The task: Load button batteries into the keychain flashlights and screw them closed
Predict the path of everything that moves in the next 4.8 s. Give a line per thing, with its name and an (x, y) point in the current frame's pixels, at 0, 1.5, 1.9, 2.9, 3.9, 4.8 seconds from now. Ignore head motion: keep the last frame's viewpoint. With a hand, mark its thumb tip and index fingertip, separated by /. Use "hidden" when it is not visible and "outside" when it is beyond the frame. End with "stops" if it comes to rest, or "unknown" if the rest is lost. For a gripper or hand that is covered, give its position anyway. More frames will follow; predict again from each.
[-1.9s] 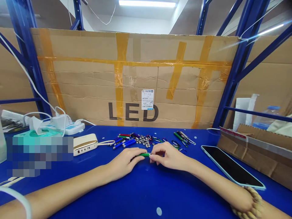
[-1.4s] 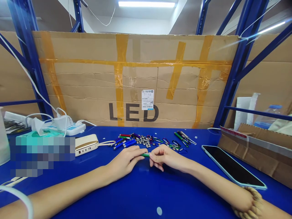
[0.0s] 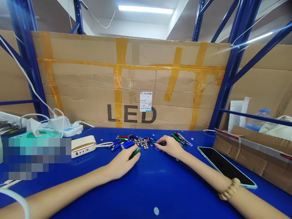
green keychain flashlight: (135, 153) (133, 151) (134, 152) (139, 150) (135, 147) (140, 141)
green flashlight end cap with clip: (160, 144) (145, 152) (143, 155) (146, 145) (147, 147) (150, 140)
left hand: (142, 152)/(137, 159) (141, 149)/(137, 153) (140, 151)/(136, 156) (142, 152)/(142, 155) (138, 147)/(139, 149) (138, 145)/(138, 140)
right hand: (156, 144)/(156, 144) (142, 157)/(139, 148) (142, 157)/(143, 159) (146, 147)/(146, 153) (144, 148)/(143, 152) (148, 142)/(145, 141)

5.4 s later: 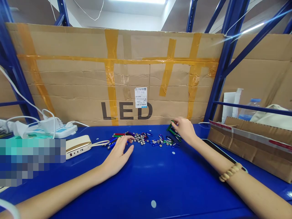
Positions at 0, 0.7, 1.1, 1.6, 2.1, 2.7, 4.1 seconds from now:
left hand: (133, 144)/(135, 141) (133, 146)/(135, 142) (133, 144)/(135, 142) (131, 147)/(133, 142) (131, 150)/(133, 146) (133, 150)/(139, 145) (136, 154)/(142, 149)
right hand: (173, 122)/(171, 124) (172, 135)/(173, 134) (172, 130)/(173, 132) (148, 145)/(145, 136) (152, 141)/(152, 141) (146, 147)/(142, 145) (145, 148)/(145, 148)

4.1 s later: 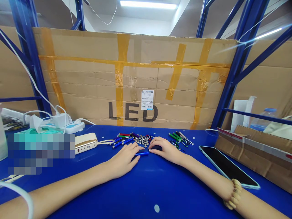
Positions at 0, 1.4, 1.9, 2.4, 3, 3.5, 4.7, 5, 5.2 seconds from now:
blue keychain flashlight: (141, 154) (141, 155) (135, 148) (138, 148) (139, 149) (136, 147) (135, 148) stops
left hand: (140, 156)/(146, 151) (142, 156)/(143, 156) (138, 148)/(140, 148) (139, 150)/(141, 148) (139, 150)/(141, 148) (137, 148)/(139, 145) (137, 146)/(138, 146) (138, 148)/(141, 142) (140, 150)/(143, 147)
right hand: (150, 151)/(149, 151) (150, 151)/(149, 151) (151, 146)/(150, 146) (149, 146)/(146, 145) (150, 149)/(146, 149) (148, 152)/(144, 147) (150, 150)/(145, 145) (148, 151)/(145, 148) (149, 151)/(145, 148)

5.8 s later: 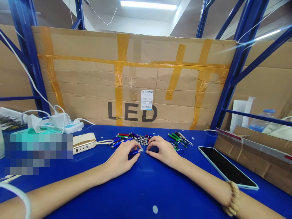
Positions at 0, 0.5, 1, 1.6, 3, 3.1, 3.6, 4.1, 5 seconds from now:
blue keychain flashlight: (136, 151) (136, 150) (135, 150) (135, 149) (137, 149) (137, 149) (136, 148) (131, 144) (134, 145)
left hand: (139, 153)/(141, 150) (138, 151)/(140, 149) (139, 152)/(141, 149) (138, 149)/(141, 148) (139, 151)/(142, 148) (139, 151)/(143, 148) (139, 150)/(142, 147) (136, 144)/(136, 140) (136, 147)/(138, 143)
right hand: (147, 152)/(148, 151) (144, 149)/(143, 150) (145, 149)/(143, 149) (145, 154)/(140, 149) (146, 148)/(144, 146) (147, 149)/(143, 147) (145, 153)/(141, 151) (158, 137)/(155, 135) (146, 154)/(141, 145)

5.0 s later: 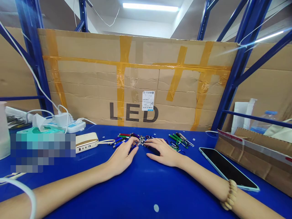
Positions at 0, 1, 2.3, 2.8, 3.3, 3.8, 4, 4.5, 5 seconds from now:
blue keychain flashlight: (135, 145) (137, 153) (138, 154) (138, 154) (138, 153) (138, 153) (138, 154) (138, 154) (139, 151)
blue flashlight end cap with clip: hidden hidden hidden hidden (152, 141) (152, 144) (152, 145) (150, 148) (148, 144)
left hand: (138, 146)/(140, 143) (137, 156)/(141, 153) (137, 157)/(140, 155) (137, 157)/(141, 155) (137, 156)/(141, 154) (137, 156)/(141, 154) (137, 157)/(141, 154) (137, 157)/(141, 154) (141, 152)/(144, 151)
right hand: (147, 154)/(143, 145) (150, 150)/(145, 150) (149, 151)/(146, 149) (152, 146)/(149, 146) (154, 141)/(149, 140) (151, 145)/(149, 142) (149, 148)/(150, 145) (148, 148)/(151, 149) (149, 143)/(146, 142)

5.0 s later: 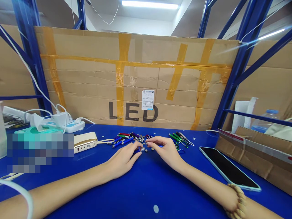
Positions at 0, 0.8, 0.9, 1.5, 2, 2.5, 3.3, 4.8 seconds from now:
blue keychain flashlight: (138, 150) (140, 155) (139, 156) (139, 151) (139, 152) (140, 155) (140, 153) (137, 151)
blue flashlight end cap with clip: (147, 144) (147, 154) (146, 155) (145, 149) (144, 152) (146, 154) (145, 152) (150, 159)
left hand: (140, 152)/(143, 150) (141, 157)/(146, 157) (140, 159)/(145, 158) (142, 154)/(146, 150) (142, 152)/(147, 151) (142, 156)/(145, 158) (143, 154)/(145, 155) (142, 152)/(143, 151)
right hand: (148, 142)/(145, 142) (147, 154)/(147, 161) (146, 156)/(148, 164) (144, 149)/(146, 160) (145, 153)/(144, 151) (147, 154)/(146, 155) (146, 150)/(147, 159) (148, 148)/(146, 145)

